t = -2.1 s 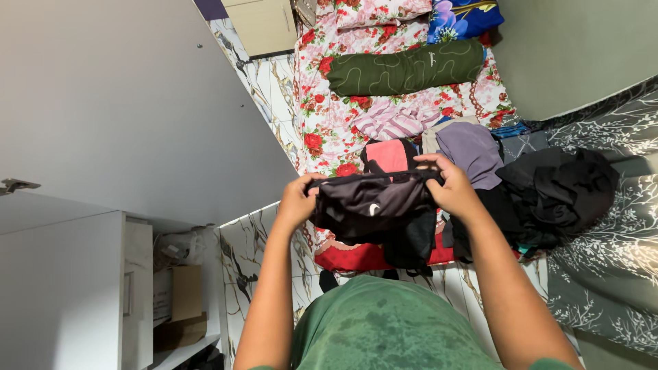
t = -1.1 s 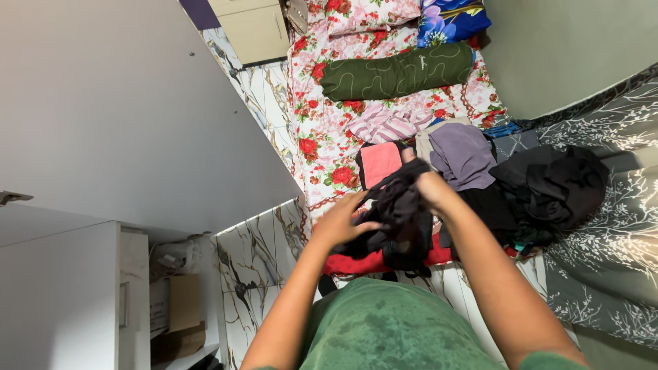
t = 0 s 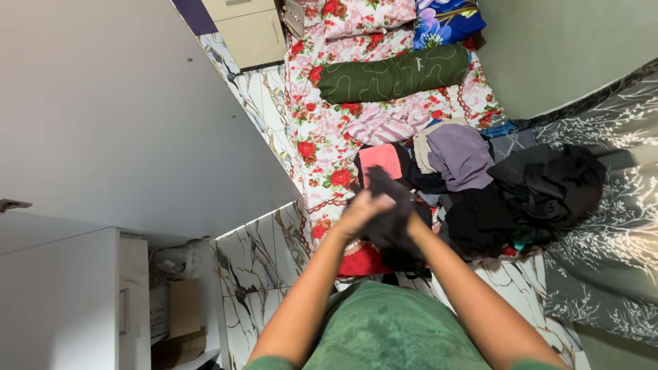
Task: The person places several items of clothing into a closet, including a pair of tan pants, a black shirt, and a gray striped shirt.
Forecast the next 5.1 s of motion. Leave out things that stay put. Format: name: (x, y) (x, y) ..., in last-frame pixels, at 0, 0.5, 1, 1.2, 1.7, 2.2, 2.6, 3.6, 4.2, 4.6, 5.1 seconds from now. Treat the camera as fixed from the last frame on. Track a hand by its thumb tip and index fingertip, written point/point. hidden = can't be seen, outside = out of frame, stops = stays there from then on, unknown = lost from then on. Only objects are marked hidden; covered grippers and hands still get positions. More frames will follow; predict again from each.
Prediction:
dark purple-gray garment with white Nike logo: (389, 210) (371, 216) (402, 178) (391, 194) (389, 199) (379, 181) (371, 182) (389, 189) (342, 190) (360, 191) (357, 177)
left hand: (389, 202)/(389, 195) (337, 203)/(348, 187) (304, 181)/(344, 168) (333, 175)/(359, 174) (399, 207)/(395, 163) (372, 203)/(360, 180) (353, 182)/(337, 183) (348, 203)/(345, 191) (358, 188)/(364, 176) (363, 191)/(356, 182) (353, 180)/(337, 160)
right hand: (381, 214)/(388, 206) (391, 206)/(382, 207) (444, 154)/(411, 150) (424, 167)/(396, 166) (393, 197)/(391, 189) (367, 172)/(361, 163) (381, 185)/(379, 190) (432, 153)/(422, 145) (362, 202)/(361, 186) (371, 183)/(366, 179) (390, 159)/(389, 163)

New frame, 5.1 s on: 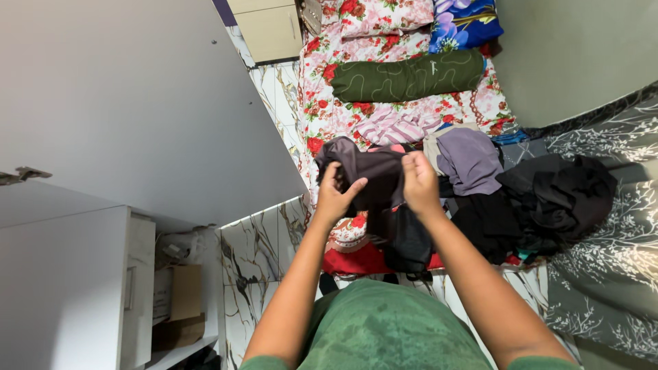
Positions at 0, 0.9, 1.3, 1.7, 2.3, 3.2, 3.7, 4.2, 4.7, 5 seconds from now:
dark purple-gray garment with white Nike logo: (368, 177) (374, 188) (387, 208) (395, 212) (402, 218) (413, 208) (400, 235) (409, 207) (403, 205) (405, 231)
left hand: (364, 179)/(349, 159) (372, 164)/(369, 149) (380, 202)/(361, 173) (344, 187)/(354, 170) (297, 201)/(301, 197) (308, 195)/(315, 175) (315, 212)/(313, 204) (396, 200)/(388, 191) (398, 208)/(399, 190) (362, 196)/(385, 203)
right hand: (402, 161)/(400, 165) (403, 192)/(396, 169) (399, 189)/(391, 174) (462, 200)/(453, 187) (508, 215)/(507, 199) (520, 203)/(521, 194) (492, 234)/(488, 229) (424, 191)/(413, 192) (414, 206)/(408, 195) (455, 189)/(440, 184)

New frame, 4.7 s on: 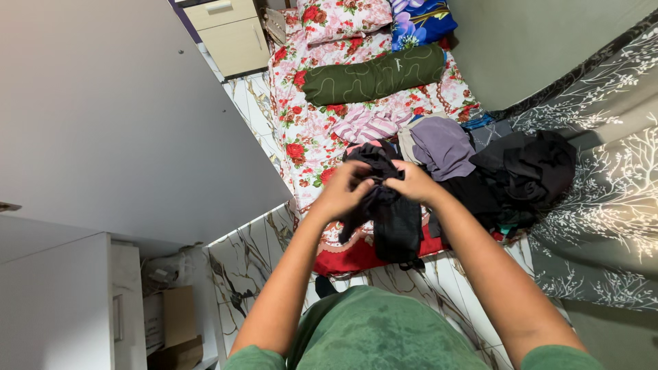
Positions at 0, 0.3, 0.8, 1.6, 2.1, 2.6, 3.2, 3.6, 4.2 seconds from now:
dark purple-gray garment with white Nike logo: (374, 185) (380, 211) (380, 201) (381, 204) (377, 205) (370, 228) (368, 213) (343, 198) (313, 251)
left hand: (369, 187)/(369, 170) (335, 182)/(360, 187) (367, 193)/(372, 185) (363, 202)/(352, 184) (340, 203)/(340, 173) (339, 181)/(346, 181) (333, 213)/(338, 210) (302, 207)/(305, 195) (307, 230)/(315, 206)
right hand: (385, 184)/(379, 175) (420, 162)/(407, 160) (413, 180)/(394, 178) (407, 196)/(407, 172) (410, 213)/(411, 189) (410, 195)/(400, 197) (404, 192)/(401, 179) (380, 181)/(373, 175) (345, 222)/(312, 201)

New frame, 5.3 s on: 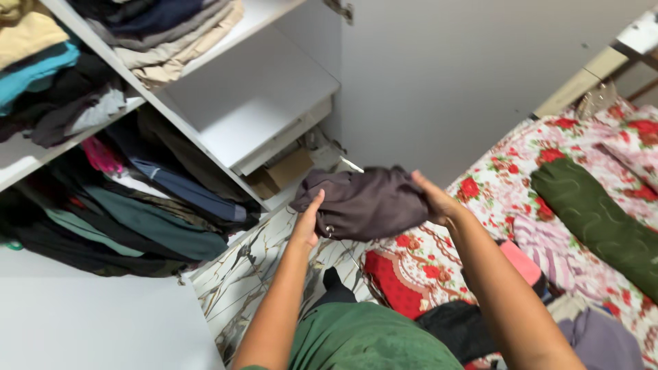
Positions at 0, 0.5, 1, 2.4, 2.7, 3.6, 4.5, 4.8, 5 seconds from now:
dark purple-gray garment with white Nike logo: (365, 202) (321, 146) (292, 115) outside outside outside outside outside outside
left hand: (321, 192)/(329, 189) (259, 141)/(276, 143) (238, 117)/(250, 117) outside outside outside outside outside outside
right hand: (424, 166)/(394, 177) (350, 121)/(344, 116) (315, 71)/(310, 73) outside outside outside outside outside outside

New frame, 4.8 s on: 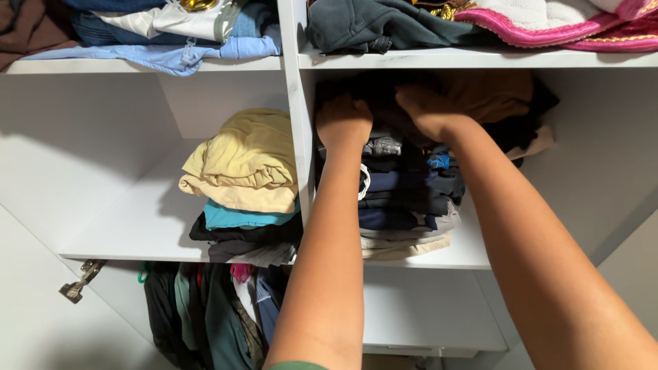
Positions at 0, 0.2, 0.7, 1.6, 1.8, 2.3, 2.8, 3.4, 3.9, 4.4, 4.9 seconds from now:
dark purple-gray garment with white Nike logo: (382, 103) (376, 103) (374, 110) (379, 100) (385, 102) (384, 129) (384, 129) hidden hidden hidden hidden
left hand: (356, 100)/(351, 107) (351, 108)/(349, 118) (351, 111)/(349, 122) (357, 92)/(346, 79) (371, 103)/(353, 86) (390, 173)/(370, 137) (394, 352)/(386, 309) outside outside outside outside
right hand: (396, 97)/(394, 94) (391, 116)/(395, 98) (390, 121)/(394, 105) (399, 116)/(407, 85) (399, 120)/(411, 87) (397, 167)/(410, 125) (415, 351)/(432, 310) outside outside outside outside

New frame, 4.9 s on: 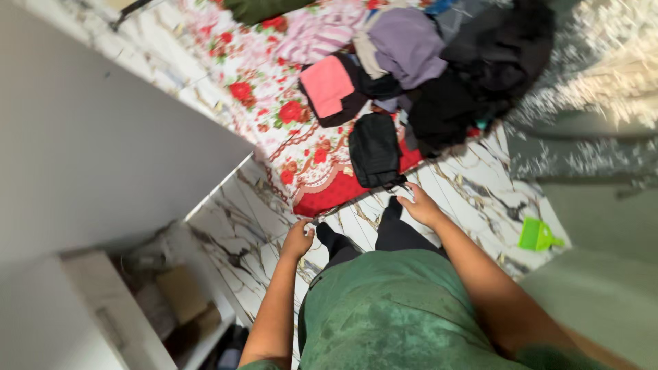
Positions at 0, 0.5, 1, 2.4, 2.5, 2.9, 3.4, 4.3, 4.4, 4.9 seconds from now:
crumpled black garment: (512, 46) (512, 46) (512, 46) (512, 46) (512, 46) (498, 30) (494, 38) (471, 95) (471, 103) (473, 89)
left hand: (313, 230)/(310, 220) (345, 214)/(343, 202) (366, 209)/(363, 198) (463, 82)/(453, 63) (465, 79)/(454, 62) (479, 66)/(457, 53) (482, 68)/(467, 74) (466, 119)/(443, 81) (469, 126)/(440, 89) (479, 132)/(447, 95)
right hand: (398, 199)/(406, 182) (422, 226)/(431, 208) (447, 218)/(455, 205) (492, 95)/(502, 85) (488, 95)/(505, 83) (497, 68)/(510, 73) (466, 104)/(463, 94) (471, 121)/(468, 117) (477, 114)/(469, 114) (487, 102)/(470, 112)

